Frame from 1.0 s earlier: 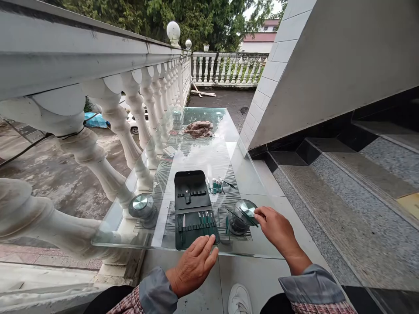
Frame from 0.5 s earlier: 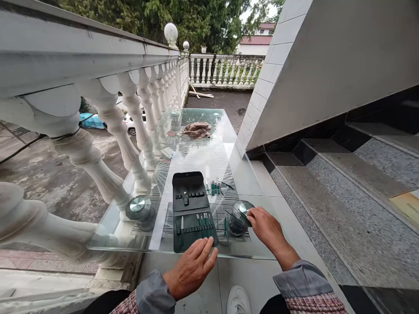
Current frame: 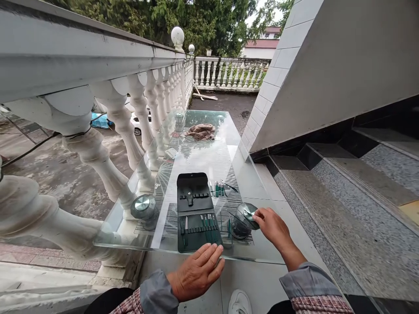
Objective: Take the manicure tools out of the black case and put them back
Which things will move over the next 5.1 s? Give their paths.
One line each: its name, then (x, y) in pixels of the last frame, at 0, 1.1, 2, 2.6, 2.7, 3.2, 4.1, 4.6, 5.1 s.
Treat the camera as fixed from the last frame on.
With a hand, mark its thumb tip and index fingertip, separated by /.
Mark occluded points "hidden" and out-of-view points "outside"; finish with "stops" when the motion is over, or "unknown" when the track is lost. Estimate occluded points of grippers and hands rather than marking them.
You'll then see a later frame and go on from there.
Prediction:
slim green-handled manicure tool: (251, 215) (226, 215) (203, 214) (204, 221) (203, 222) stops
left hand: (213, 272)/(224, 263) (215, 284)/(222, 273) (206, 270)/(212, 259) (206, 269)/(212, 258) (206, 269)/(212, 258) (206, 270)/(212, 258) (205, 266)/(214, 257) (207, 268)/(216, 256) (206, 271)/(215, 258)
right hand: (256, 215)/(256, 219) (223, 208)/(222, 198) (199, 211)/(198, 203) (203, 209)/(200, 209) (202, 211)/(200, 213) (200, 216)/(197, 218) (251, 210)/(251, 213) (245, 215)/(246, 220) (258, 210)/(263, 208)

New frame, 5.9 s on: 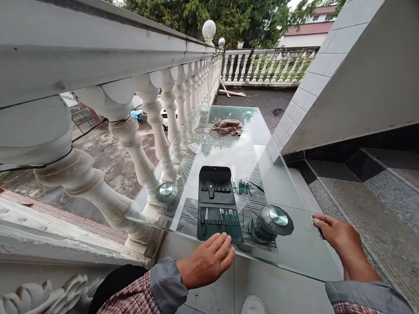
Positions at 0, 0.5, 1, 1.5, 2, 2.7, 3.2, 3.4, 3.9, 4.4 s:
slim green-handled manicure tool: (318, 227) (300, 210) (227, 204) (221, 211) (221, 214) (219, 218) stops
right hand: (315, 220)/(312, 220) (298, 206)/(298, 195) (224, 201)/(222, 195) (219, 200)/(217, 194) (218, 202)/(215, 197) (217, 208)/(214, 211) (223, 201)/(218, 203) (236, 195)/(233, 194) (268, 206)/(265, 208) (261, 212)/(260, 216)

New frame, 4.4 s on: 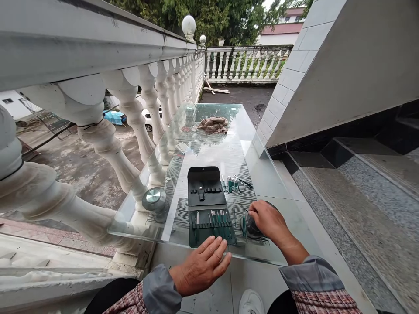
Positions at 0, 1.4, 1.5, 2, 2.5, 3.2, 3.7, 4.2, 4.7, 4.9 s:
thin green-handled metal pick: (249, 213) (248, 206) (245, 207) (226, 205) (214, 208) (209, 214) (207, 212) (203, 214) (202, 217) (201, 221)
right hand: (252, 210)/(251, 215) (247, 198)/(248, 188) (244, 198)/(246, 189) (225, 200)/(226, 188) (212, 201)/(212, 194) (207, 207)/(204, 199) (204, 205)/(203, 198) (202, 206)/(198, 200) (201, 209)/(197, 204) (200, 212)/(197, 212)

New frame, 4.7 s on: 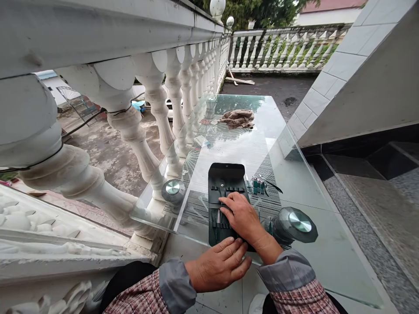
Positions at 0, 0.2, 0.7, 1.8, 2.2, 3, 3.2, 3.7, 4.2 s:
flat dark green manicure tool: (271, 231) (271, 231) (271, 231) (271, 231) (272, 234) (267, 226) (262, 224) (261, 221) (258, 219)
right hand: (223, 207)/(219, 201) (222, 210)/(218, 209) (229, 208)/(222, 209) (285, 205)/(283, 204) (276, 226)/(281, 231) (269, 220)/(270, 224) (263, 215)/(262, 219) (265, 216)/(263, 221) (264, 217)/(259, 220)

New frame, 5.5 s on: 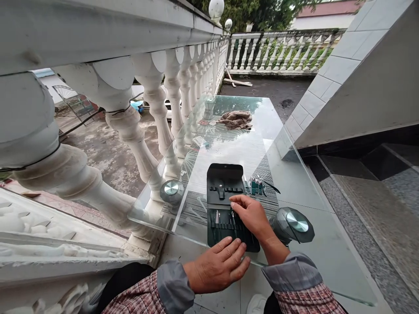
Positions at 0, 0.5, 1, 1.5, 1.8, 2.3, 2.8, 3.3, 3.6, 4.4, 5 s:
thin green manicure stick: (293, 232) (293, 232) (293, 232) (292, 227) (293, 229) (291, 224) (283, 214) (287, 191) (295, 190) (263, 198) (267, 200)
left hand: (238, 272)/(249, 261) (237, 271)/(248, 261) (237, 272)/(249, 261) (239, 283)/(248, 271) (235, 266)/(239, 259) (235, 267)/(242, 255) (234, 267)/(242, 254) (235, 276)/(244, 264) (235, 276)/(243, 265) (235, 278)/(242, 266) (231, 269)/(239, 257)
right hand: (232, 202)/(229, 201) (230, 209)/(227, 212) (240, 208)/(233, 205) (289, 218)/(299, 229) (291, 224)/(302, 235) (294, 222)/(295, 230) (283, 211)/(283, 212) (285, 192)/(294, 177) (291, 191)/(301, 179) (259, 196)/(265, 186) (264, 196)/(270, 187)

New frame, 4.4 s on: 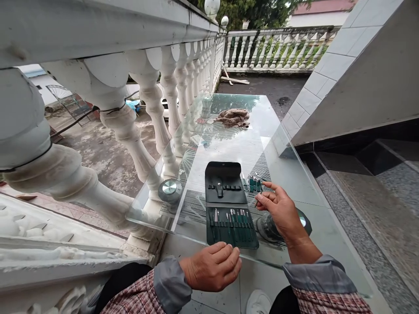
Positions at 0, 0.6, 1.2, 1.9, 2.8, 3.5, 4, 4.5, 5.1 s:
black manicure case: (227, 204) (225, 202) (224, 202) (222, 202) stops
thin green manicure stick: (261, 195) (265, 197) (225, 204) (220, 207) (211, 211) (220, 227) (223, 231) (251, 222) (256, 210)
left hand: (234, 275)/(241, 264) (230, 266)/(238, 255) (230, 267)/(237, 257) (231, 269)/(237, 257) (231, 269)/(238, 258) (231, 269)/(237, 260) (231, 269)/(232, 264) (231, 271)/(237, 260) (230, 269)/(238, 259)
right hand: (257, 193)/(262, 183) (262, 193)/(268, 185) (223, 200)/(223, 189) (220, 201)/(218, 194) (214, 209)/(213, 201) (231, 230)/(228, 233) (231, 233)/(230, 240) (254, 219)/(253, 220) (255, 211)/(257, 216)

